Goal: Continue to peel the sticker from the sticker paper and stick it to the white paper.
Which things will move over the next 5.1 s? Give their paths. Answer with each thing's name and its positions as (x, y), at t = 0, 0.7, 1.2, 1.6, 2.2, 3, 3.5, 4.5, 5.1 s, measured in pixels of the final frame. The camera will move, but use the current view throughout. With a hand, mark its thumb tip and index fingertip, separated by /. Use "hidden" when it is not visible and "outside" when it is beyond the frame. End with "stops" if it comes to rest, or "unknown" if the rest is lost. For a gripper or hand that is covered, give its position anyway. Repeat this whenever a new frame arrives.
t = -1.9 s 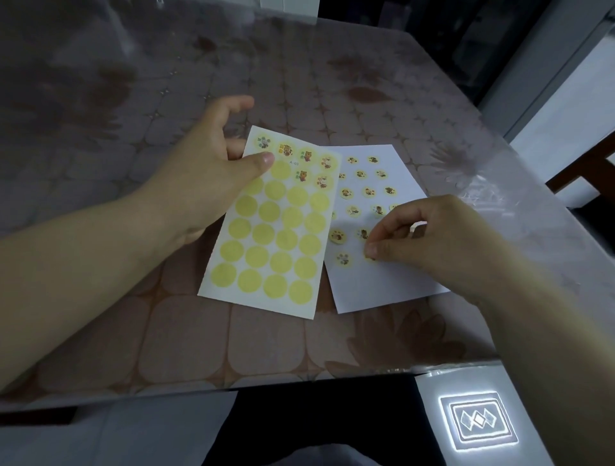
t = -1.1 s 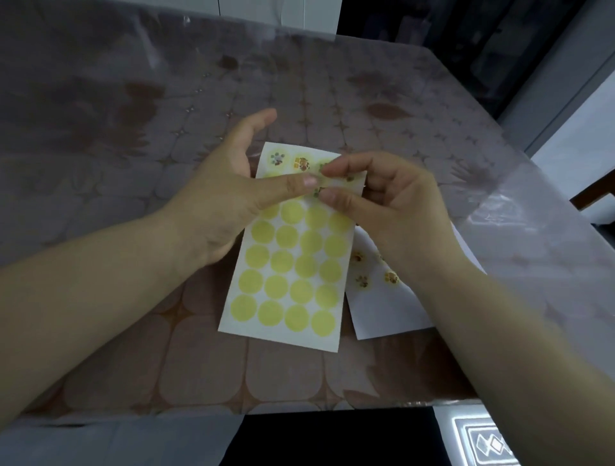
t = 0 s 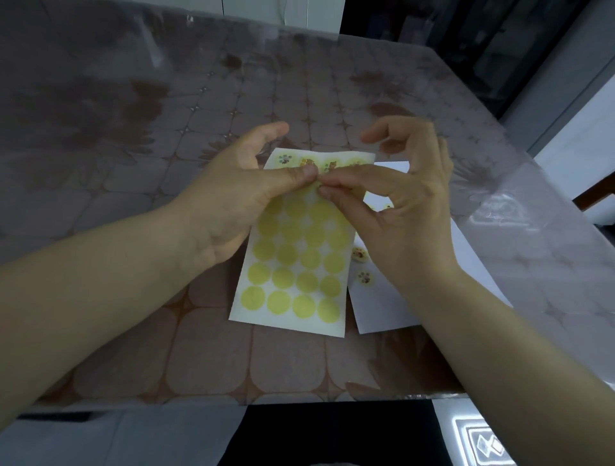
sticker sheet with yellow circles: (302, 238) (301, 233) (298, 234) (302, 224) (304, 218) (301, 228) (303, 233) (300, 237) (297, 239)
round cartoon sticker: hidden hidden hidden (333, 179) (333, 171) hidden hidden (327, 187) (327, 192)
round cartoon sticker: hidden (347, 188) (350, 185) (352, 183) (356, 179) hidden hidden hidden (352, 195)
round cartoon sticker: (331, 166) (324, 160) (330, 159) (335, 159) (342, 148) hidden hidden hidden (331, 168)
round orange cartoon sticker: (307, 162) (304, 153) (309, 151) (314, 149) (320, 138) hidden hidden hidden hidden
round blue-gray cartoon sticker: (285, 159) (281, 147) (292, 152) (291, 141) (296, 128) hidden hidden (283, 152) (283, 154)
left hand: (316, 172)/(297, 121) (330, 183)/(292, 116) (336, 204)/(298, 96) (338, 198)/(298, 94) (336, 183)/(335, 148) (337, 182)/(333, 175) (329, 167)/(334, 173) (324, 158)/(322, 100) (325, 164)/(317, 113)
right hand: (324, 177)/(320, 169) (325, 187)/(324, 164) (328, 184)/(327, 180) (347, 173)/(342, 160) (337, 187)/(351, 140) (340, 183)/(353, 122) (337, 181)/(347, 140) (330, 173)/(329, 161) (329, 188)/(327, 181)

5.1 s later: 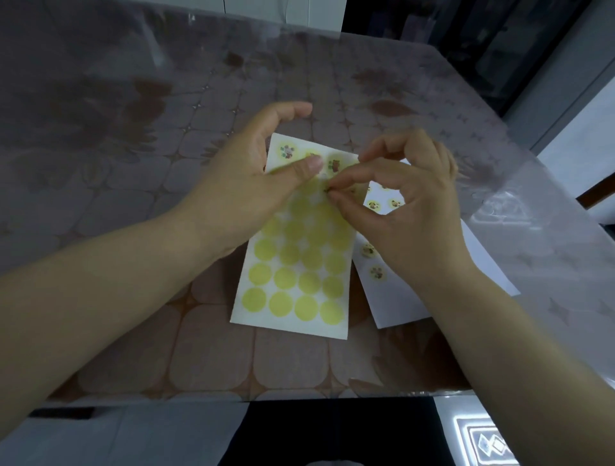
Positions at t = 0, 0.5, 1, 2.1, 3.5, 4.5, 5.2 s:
sticker sheet with yellow circles: (300, 236) (303, 241) (308, 228) (308, 238) (307, 259) (317, 246) (317, 250)
round cartoon sticker: (330, 189) (397, 184) (433, 263) hidden hidden hidden hidden
round cartoon sticker: (355, 192) (347, 201) (342, 179) (342, 194) hidden (330, 183) (328, 197)
round cartoon sticker: hidden (349, 182) (341, 161) (343, 168) (332, 174) (318, 164) hidden
round cartoon sticker: (334, 165) (330, 174) (321, 158) (321, 168) hidden (295, 166) (303, 178)
round orange cartoon sticker: hidden (309, 167) (300, 156) (300, 169) hidden (274, 175) (282, 185)
round blue-gray cartoon sticker: (286, 151) (288, 159) (278, 155) (279, 171) hidden hidden hidden
left hand: (328, 161)/(321, 110) (319, 187)/(320, 112) (310, 174)/(301, 110) (327, 198)/(314, 109) (334, 181)/(343, 148) (330, 207)/(334, 131) (346, 225)/(339, 117)
right hand: (332, 185)/(330, 178) (392, 183)/(390, 182) (422, 256)/(422, 249) (341, 194)/(361, 172) (324, 189)/(325, 178) (336, 191)/(335, 166) (331, 192)/(328, 189)

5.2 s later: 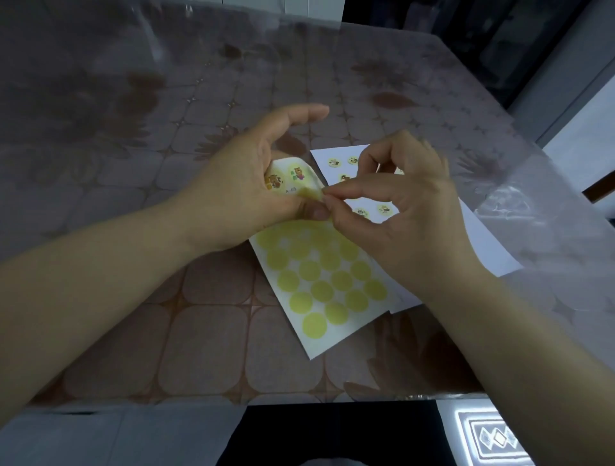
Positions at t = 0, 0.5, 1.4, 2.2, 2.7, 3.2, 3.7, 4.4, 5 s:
sticker sheet with yellow circles: (312, 248) (314, 250) (311, 237) (286, 216) (281, 209) (279, 225) (311, 245) (302, 246) (308, 252)
round cartoon sticker: (323, 193) (324, 191) (318, 171) hidden hidden hidden hidden hidden (306, 183)
round cartoon sticker: hidden hidden hidden (328, 138) (334, 139) (333, 148) (310, 150) hidden hidden
round cartoon sticker: (297, 174) (299, 172) (286, 157) (303, 134) (313, 131) hidden hidden hidden hidden
round orange cartoon sticker: (275, 181) (276, 181) (262, 167) (280, 130) hidden hidden hidden hidden hidden
left hand: (341, 223)/(334, 108) (338, 224)/(336, 111) (334, 200)/(331, 161) (334, 156)/(332, 136) (340, 153)/(338, 132) (337, 159)/(340, 146) (330, 162)/(327, 147) (321, 147)/(327, 114) (313, 154)/(318, 121)
right hand: (325, 188)/(323, 184) (321, 188)/(323, 188) (329, 186)/(346, 153) (333, 167)/(352, 110) (332, 169)/(348, 106) (333, 161)/(344, 117) (322, 179)/(343, 165) (315, 175)/(313, 158) (319, 167)/(314, 176)

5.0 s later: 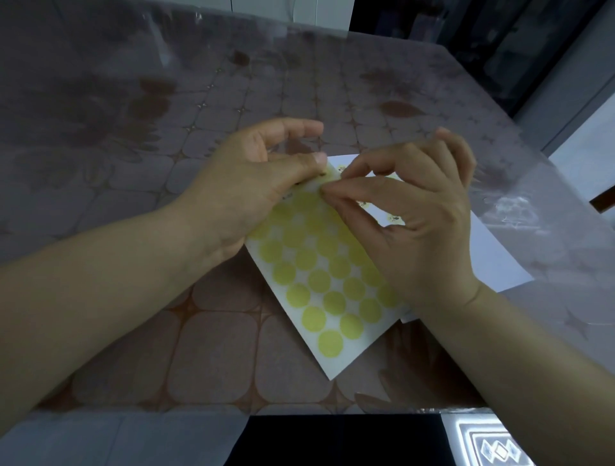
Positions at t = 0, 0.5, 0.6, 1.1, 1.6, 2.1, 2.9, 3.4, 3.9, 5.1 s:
sticker sheet with yellow circles: (319, 259) (319, 277) (319, 278) (312, 285) (313, 280) (306, 267) (299, 260) (301, 261) (304, 259) (283, 270)
round cartoon sticker: (324, 192) (337, 205) (342, 201) (498, 241) (475, 254) (471, 253) (458, 275) hidden hidden hidden
round cartoon sticker: hidden hidden hidden hidden hidden (333, 192) (331, 185) (330, 184) (324, 182) (400, 304)
left hand: (325, 162)/(331, 129) (335, 178)/(334, 151) (335, 182)/(335, 153) (343, 186)/(348, 159) (339, 186)/(346, 159) (347, 180)/(354, 169) (334, 171)/(348, 150) (326, 172)/(338, 141) (329, 165)/(339, 135) (323, 176)/(329, 156)
right hand: (333, 175)/(327, 184) (334, 198)/(338, 196) (336, 195)/(338, 191) (478, 232)/(476, 231) (457, 239)/(463, 240) (453, 244)/(464, 213) (382, 198)/(373, 170) (327, 179)/(331, 164) (328, 176)/(326, 165) (387, 298)/(387, 287)

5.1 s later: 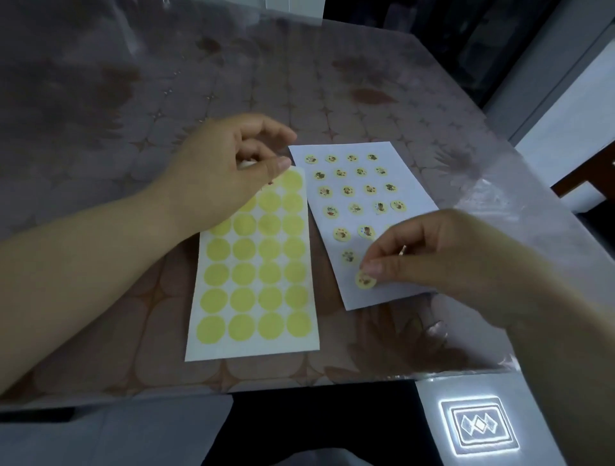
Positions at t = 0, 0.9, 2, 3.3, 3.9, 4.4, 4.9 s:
sticker sheet with yellow circles: (256, 255) (274, 257) (290, 245) (288, 254) (295, 253) (326, 245) (324, 240)
round cartoon sticker: hidden hidden (287, 169) (387, 280) stops
round orange cartoon sticker: (270, 181) hidden hidden (268, 181) (274, 178) (294, 172) (297, 170)
left hand: (291, 159)/(297, 140) (301, 148)/(303, 129) (292, 147)/(304, 119) (290, 154)/(301, 147) (291, 151)/(302, 146) (290, 175)/(289, 161) (296, 157)/(308, 133)
right hand: (352, 274)/(353, 265) (292, 170)/(320, 156) (282, 165)/(285, 150) (377, 270)/(386, 276) (312, 178)/(334, 177) (304, 171)/(309, 153) (293, 165)/(297, 150)

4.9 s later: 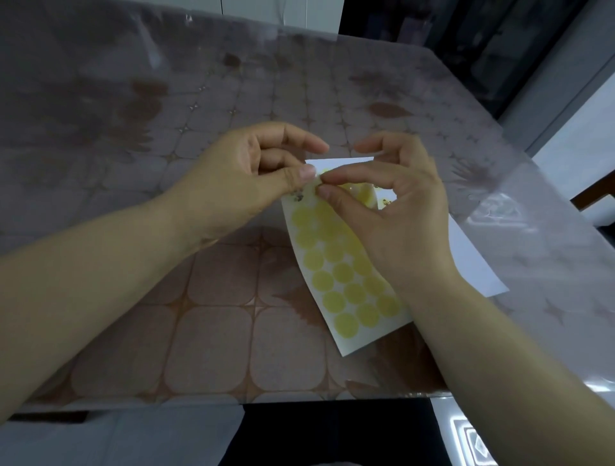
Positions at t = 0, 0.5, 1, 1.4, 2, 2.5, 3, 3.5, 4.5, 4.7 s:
sticker sheet with yellow circles: (346, 254) (350, 250) (355, 246) (355, 254) (323, 260) (332, 260) (339, 266) (356, 253) (360, 257) (368, 263)
round orange cartoon sticker: (321, 185) (322, 180) (324, 177) (322, 181) (445, 275) (434, 288) hidden hidden hidden hidden
round blue-gray cartoon sticker: (298, 195) (300, 188) (301, 187) (300, 189) (285, 192) (291, 194) (303, 190) (317, 186) (358, 176) (341, 190)
left hand: (319, 173)/(332, 150) (320, 164)/(330, 109) (322, 162)/(327, 120) (321, 164)/(322, 123) (305, 170)/(317, 142) (312, 169)/(322, 156) (313, 160)/(312, 154) (314, 168)/(325, 136) (308, 176)/(316, 167) (313, 176)/(321, 169)
right hand: (316, 181)/(322, 167) (322, 176)/(322, 157) (324, 174)/(327, 153) (323, 174)/(326, 165) (438, 273)/(429, 260) (422, 282)/(442, 265) (299, 186)/(311, 173) (314, 176)/(315, 165) (360, 169)/(364, 174) (342, 187)/(345, 189)

